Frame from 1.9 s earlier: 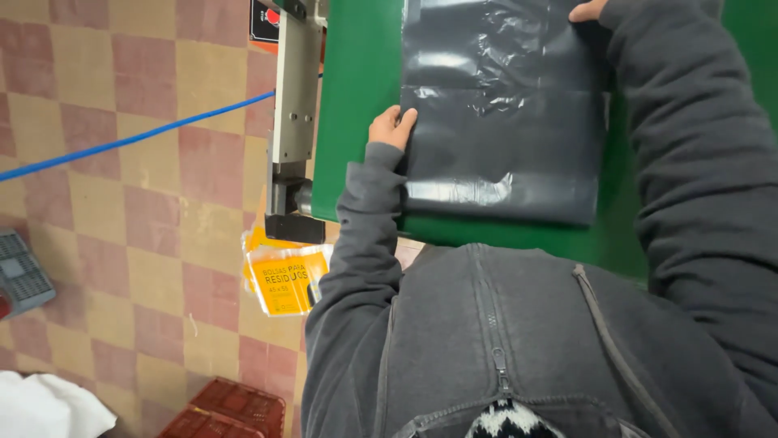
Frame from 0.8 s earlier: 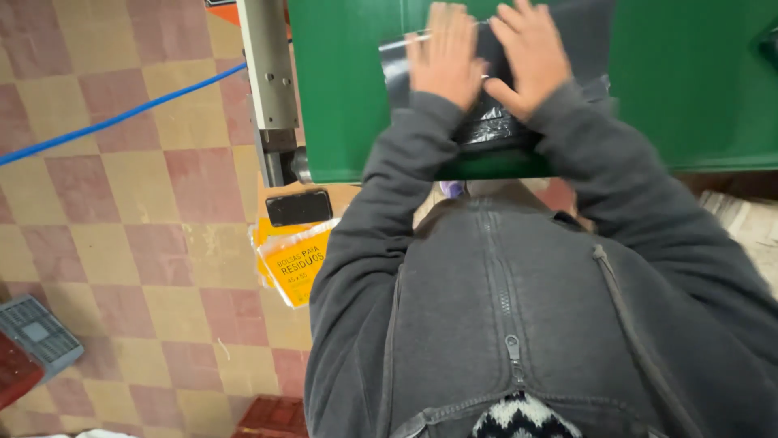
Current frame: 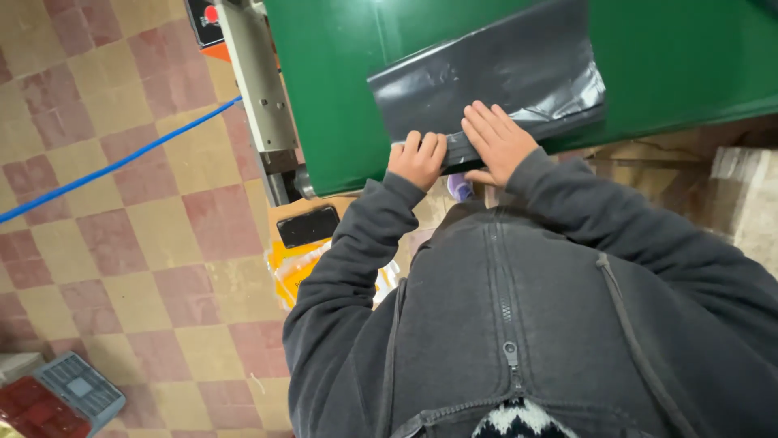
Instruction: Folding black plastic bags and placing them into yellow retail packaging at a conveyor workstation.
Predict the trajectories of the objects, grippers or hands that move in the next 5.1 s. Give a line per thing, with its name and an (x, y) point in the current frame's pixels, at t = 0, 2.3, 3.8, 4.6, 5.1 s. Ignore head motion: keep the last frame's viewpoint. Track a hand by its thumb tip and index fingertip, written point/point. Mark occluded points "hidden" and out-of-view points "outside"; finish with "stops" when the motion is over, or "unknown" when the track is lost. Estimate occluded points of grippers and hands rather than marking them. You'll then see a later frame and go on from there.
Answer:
black plastic bag stack: (489, 85) (555, 68) (563, 127) (541, 124) (540, 130)
yellow retail package: hidden (345, 267) (471, 18) (473, 30) (480, 48)
left hand: (442, 154)/(441, 130) (350, 254)/(352, 253) (568, 21)/(564, 14) (475, 125)/(469, 130) (477, 134)/(470, 137)
right hand: (467, 171)/(462, 115) (588, 64)/(586, 55) (576, 114)/(580, 99) (571, 58)/(568, 63) (566, 63)/(568, 70)

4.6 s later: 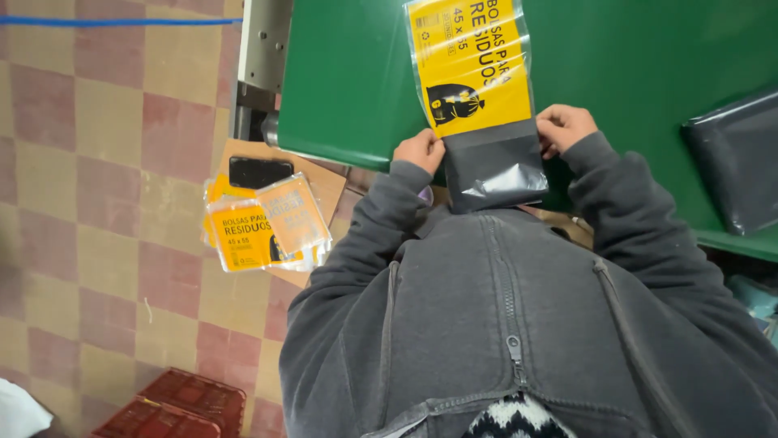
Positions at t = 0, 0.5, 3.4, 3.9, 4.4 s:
folded black plastic bag stack: (739, 158) (739, 158) (739, 158) (739, 158) (706, 150)
yellow retail package: (472, 61) (472, 79) (420, 72) stops
yellow retail package: (247, 235) (247, 235) (230, 228) (171, 214) (339, 79)
left hand: (442, 140)/(435, 143) (441, 149)/(435, 150) (247, 234)/(216, 249) (170, 233)/(156, 237) (286, 140)/(284, 119)

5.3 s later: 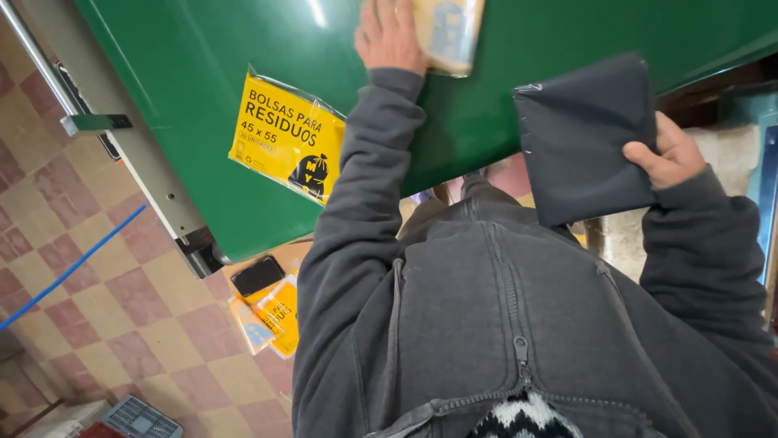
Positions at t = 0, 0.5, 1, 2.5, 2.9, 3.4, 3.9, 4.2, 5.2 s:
folded black plastic bag stack: (586, 139) (618, 130) (685, 130) (565, 120) (511, 127) (469, 132) (464, 132) (465, 126) hidden
yellow retail package: (445, 30) (499, 14) hidden (433, 48) (405, 35) (417, 45) (428, 39) (430, 23) (274, 154)
left hand: (413, 26)/outside (529, 31)/(524, 3) unknown
right hand: (629, 147)/(625, 113) (654, 144)/(656, 112) (708, 151)/(717, 117) (601, 134)/(599, 99) (545, 137)/(541, 106) (485, 133)/(481, 99) (501, 65)/(504, 54) (504, 62)/(505, 69) (351, 119)/(353, 119)

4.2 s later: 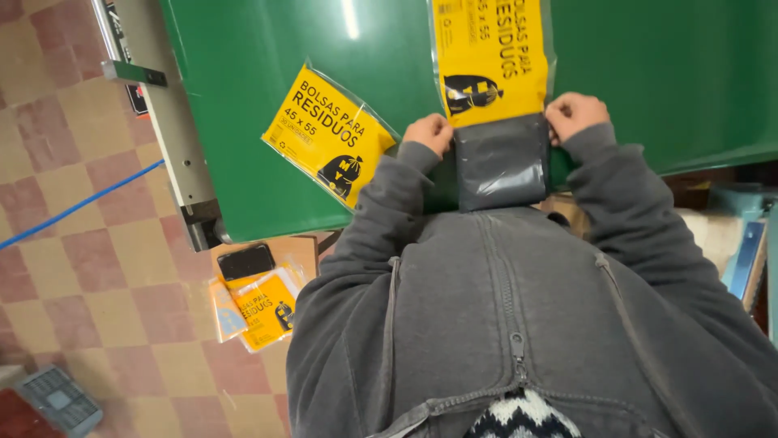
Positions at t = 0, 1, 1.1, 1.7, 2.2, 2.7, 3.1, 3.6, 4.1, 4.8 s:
yellow retail package: (328, 134) (328, 134) (328, 134) (376, 176) (446, 237) (646, 374) (643, 372) (620, 345) (622, 361) (624, 353)
yellow retail package: (491, 58) (315, 142) (313, 135) (325, 128) (432, 229) (630, 348) (629, 317) (662, 282) (651, 289) (654, 292)
left hand: (451, 127)/(448, 132) (315, 195)/(311, 196) (321, 169)/(304, 160) (367, 145)/(316, 106) (472, 243)/(470, 191) (629, 323)/(636, 309) (686, 272)/(674, 267) (725, 251)/(711, 240) (726, 250)/(703, 238) (730, 251)/(712, 237)
right hand: (549, 109)/(548, 116) (399, 126)/(401, 127) (401, 132)/(404, 133) (398, 137)/(404, 141) (456, 266)/(458, 265) (697, 402)/(697, 383) (670, 379)/(677, 380) (651, 381)/(664, 390) (663, 399)/(685, 412) (669, 393)/(680, 406)

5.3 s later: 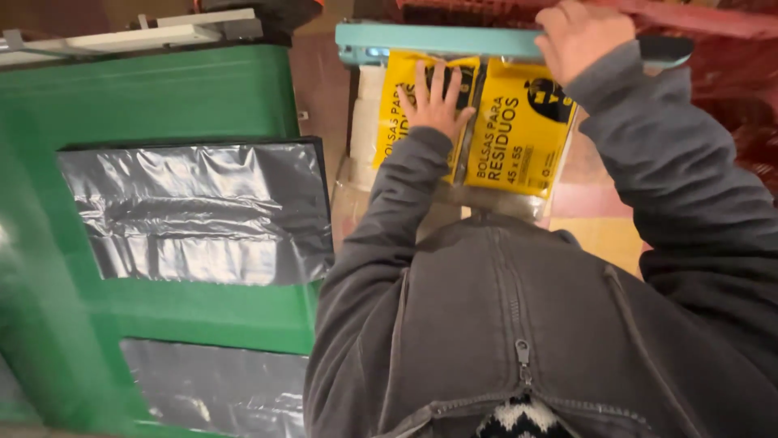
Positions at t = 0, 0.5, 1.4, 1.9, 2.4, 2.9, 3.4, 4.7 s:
teal heat sealer arm: (511, 43) (488, 42) (499, 46) (517, 50) (519, 47) (506, 54) (522, 63) (465, 41)
left hand: (471, 104)/(455, 65) (487, 104)/(477, 68) (534, 118)/(517, 71) (456, 85)/(419, 77) (445, 111)/(395, 108) (450, 118)/(393, 114) (574, 127)/(531, 88) (422, 109)/(371, 83)
right hand: (554, 37)/(558, 27) (546, 40)/(551, 33) (544, 47)/(547, 36) (554, 52)/(550, 37) (559, 48)/(556, 30) (548, 49)/(547, 36) (553, 58)/(547, 41) (539, 43)/(538, 38)

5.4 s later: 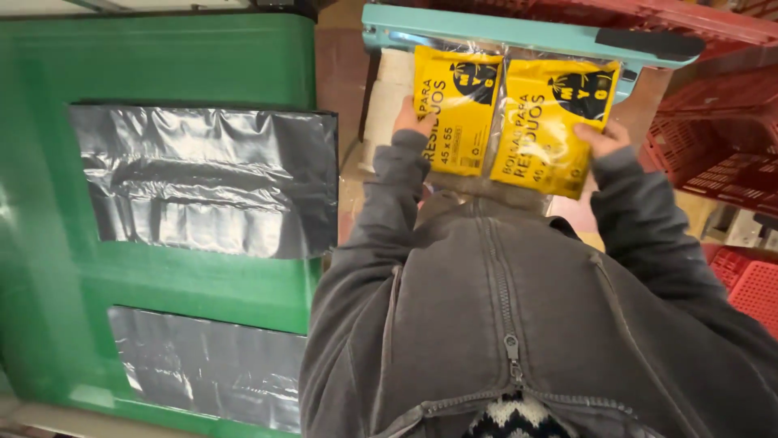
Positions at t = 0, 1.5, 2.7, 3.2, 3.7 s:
black plastic bag stack: (209, 180) (220, 221) (186, 201) (151, 202) (144, 210)
left hand: (433, 113)/(417, 94) (294, 267)/(277, 256) (177, 261)/(190, 257) (165, 257)/(176, 265) (164, 254)/(179, 263)
right hand: (578, 126)/(579, 114) (327, 69)/(338, 62) (236, 133)/(241, 126) unknown

